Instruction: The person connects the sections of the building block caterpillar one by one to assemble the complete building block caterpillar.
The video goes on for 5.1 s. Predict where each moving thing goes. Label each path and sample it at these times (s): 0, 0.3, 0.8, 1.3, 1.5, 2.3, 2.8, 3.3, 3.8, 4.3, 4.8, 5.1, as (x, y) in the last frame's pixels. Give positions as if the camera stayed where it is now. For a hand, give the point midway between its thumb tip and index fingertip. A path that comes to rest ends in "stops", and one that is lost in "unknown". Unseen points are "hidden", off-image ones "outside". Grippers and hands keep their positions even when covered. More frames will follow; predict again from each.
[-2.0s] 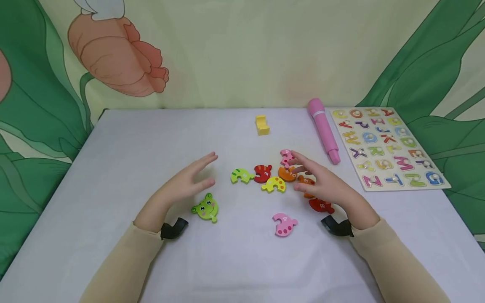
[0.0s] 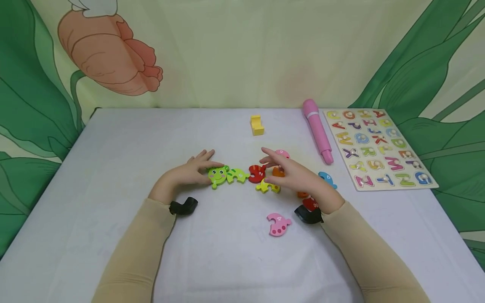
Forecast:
red number 2 block: (257, 173) (257, 173) (257, 173) (259, 172) (257, 176) (223, 191) (221, 189) stops
right hand: (265, 165) (260, 170) (255, 172) (256, 170) (254, 174) (224, 190) (223, 188) (222, 187) (222, 191) (222, 192) (254, 179) (294, 175)

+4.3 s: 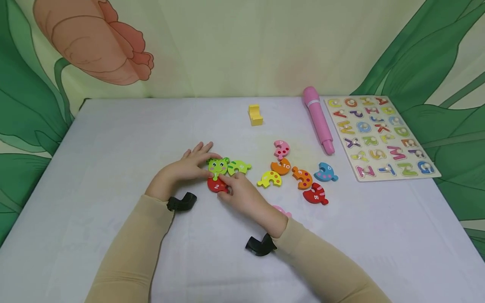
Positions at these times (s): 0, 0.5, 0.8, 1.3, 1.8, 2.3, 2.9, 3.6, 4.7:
orange dotted number 3 block: (302, 178) (302, 178) (302, 178) (302, 178) (307, 179) (297, 178) (257, 181) (226, 189) (224, 192)
right hand: (220, 186) (253, 174) (294, 168) (300, 174) (300, 176) (297, 170) (261, 181) (229, 189) (228, 192)

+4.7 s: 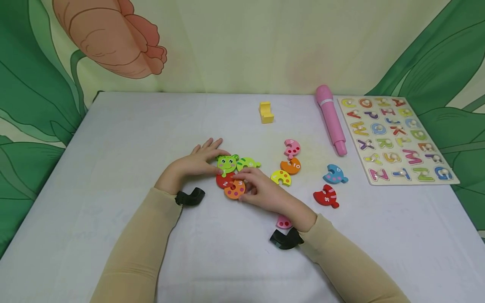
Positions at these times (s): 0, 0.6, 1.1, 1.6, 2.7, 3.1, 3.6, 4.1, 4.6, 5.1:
pink dotted number 4 block: (284, 221) (284, 221) (284, 221) (284, 221) (284, 221) (284, 221) (290, 212) (272, 181) (258, 176) (251, 177)
right hand: (238, 190) (239, 190) (239, 189) (240, 190) (298, 182) (289, 205) (286, 210) (269, 180) (256, 176) (252, 177)

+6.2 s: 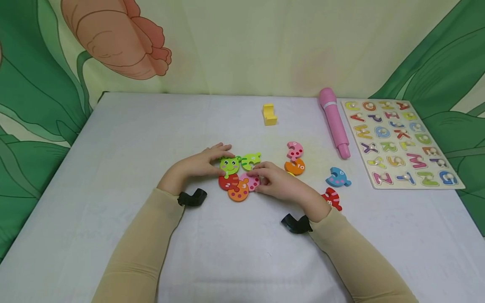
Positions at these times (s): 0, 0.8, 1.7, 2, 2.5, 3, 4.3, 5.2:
light green striped block: (250, 160) (250, 160) (259, 162) (263, 161) (268, 157) (264, 168) (262, 172) (262, 172)
right hand: (252, 183) (249, 159) (261, 162) (263, 161) (264, 159) (265, 169) (271, 166) (345, 172)

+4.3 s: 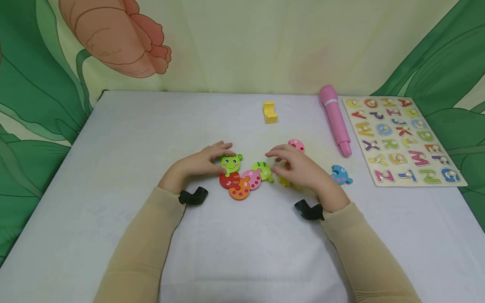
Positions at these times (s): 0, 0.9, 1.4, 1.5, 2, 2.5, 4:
blue number 6 block: (341, 175) (341, 175) (339, 176) (339, 175) (336, 168) (303, 167) (276, 177)
right hand: (272, 164) (346, 171) (339, 175) (338, 174) (335, 165) (303, 167) (277, 177)

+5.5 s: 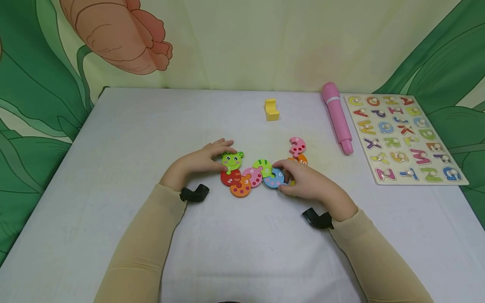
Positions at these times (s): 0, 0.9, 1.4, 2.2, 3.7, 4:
yellow dotted block: (293, 183) (299, 186) (301, 187) (306, 181) (285, 189) (285, 190)
right hand: (278, 177) (291, 177) (301, 189) (305, 181) (289, 189) (288, 190)

